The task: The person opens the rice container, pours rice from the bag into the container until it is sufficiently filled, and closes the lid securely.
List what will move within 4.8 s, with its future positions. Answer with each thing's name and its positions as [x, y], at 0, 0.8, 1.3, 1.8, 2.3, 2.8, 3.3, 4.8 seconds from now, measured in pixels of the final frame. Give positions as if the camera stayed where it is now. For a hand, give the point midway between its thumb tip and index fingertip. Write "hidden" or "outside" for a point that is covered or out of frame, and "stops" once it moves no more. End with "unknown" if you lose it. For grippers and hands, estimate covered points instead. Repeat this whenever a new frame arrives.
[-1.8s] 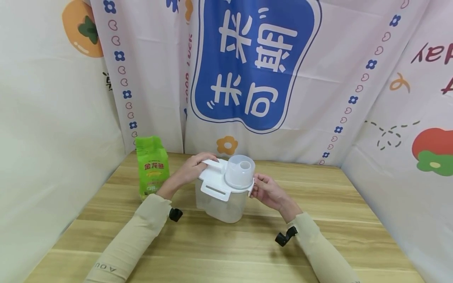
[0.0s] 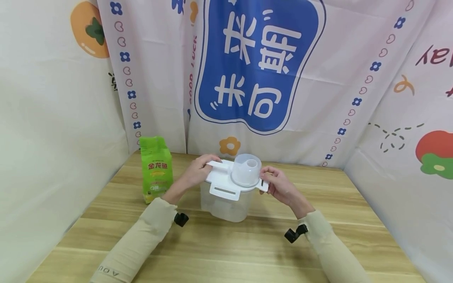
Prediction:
white container lid with measuring cup: [231, 175] [232, 176] [231, 175] [230, 174] [230, 174] [229, 171] [231, 164] [290, 169]
left hand: [211, 164] [210, 165] [201, 159] [201, 166] [204, 173] stops
right hand: [253, 176] [255, 170] [252, 163] [239, 169] [238, 169] [238, 165] [242, 154] [298, 161]

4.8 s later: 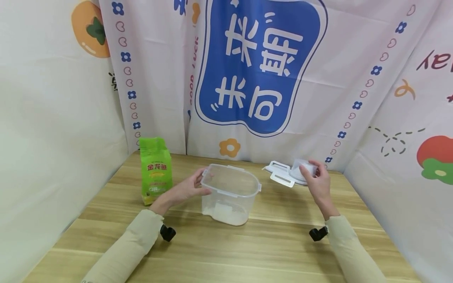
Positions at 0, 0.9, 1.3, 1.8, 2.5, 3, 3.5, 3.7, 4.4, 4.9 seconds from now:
white container lid with measuring cup: [291, 172] [297, 182] [300, 188] [300, 192] stops
left hand: [205, 178] [205, 179] [206, 179] [206, 179] [206, 179] [206, 180] [205, 181] [202, 180] [192, 182] [168, 176]
right hand: [299, 163] [305, 173] [306, 179] [307, 187] [296, 176] [267, 185] [253, 189] [251, 189] [243, 189] [239, 190]

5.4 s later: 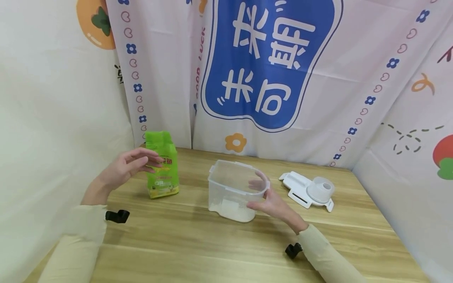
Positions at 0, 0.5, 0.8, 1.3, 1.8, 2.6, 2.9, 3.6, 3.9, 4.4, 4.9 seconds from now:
green rice bag: [162, 165] [162, 165] [162, 165] [162, 164] [163, 165] [163, 163] [165, 162] [172, 156] [174, 152] [176, 149] [189, 155]
left hand: [147, 158] [131, 146] [141, 148] [160, 171] [161, 181] [161, 177] [161, 175] [165, 169] [168, 162] [169, 154] [182, 159]

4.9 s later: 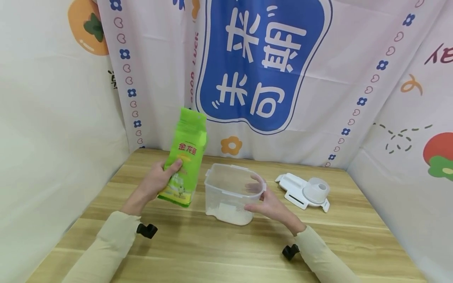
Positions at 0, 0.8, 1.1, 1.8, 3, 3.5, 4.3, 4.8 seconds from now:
green rice bag: [184, 159] [211, 155] [216, 157] [225, 164] [227, 167] [227, 168] stops
left hand: [177, 163] [198, 160] [203, 159] [213, 162] [216, 165] [216, 167] stops

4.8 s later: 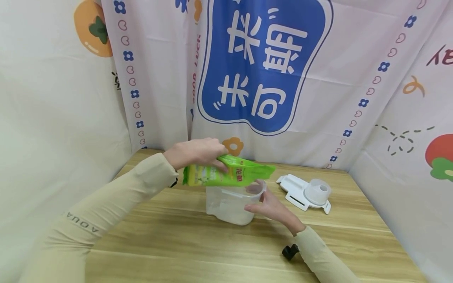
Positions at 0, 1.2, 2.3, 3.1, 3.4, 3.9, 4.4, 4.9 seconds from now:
green rice bag: [226, 171] [230, 170] [229, 166] [229, 163] [230, 159] [231, 157] stops
left hand: [220, 169] [225, 166] [224, 158] [230, 153] [231, 151] [229, 150] stops

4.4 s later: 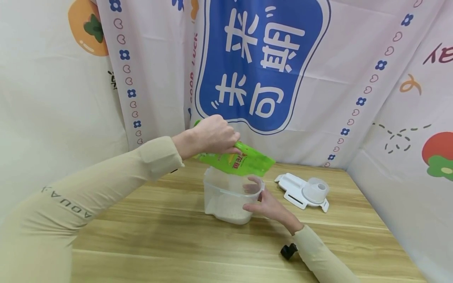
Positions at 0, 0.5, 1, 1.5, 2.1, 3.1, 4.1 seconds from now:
green rice bag: [229, 155] [228, 153] [228, 152] [225, 156] [224, 158] [230, 164] [206, 153]
left hand: [228, 148] [227, 147] [227, 146] [227, 153] [225, 156] [225, 153] [189, 147]

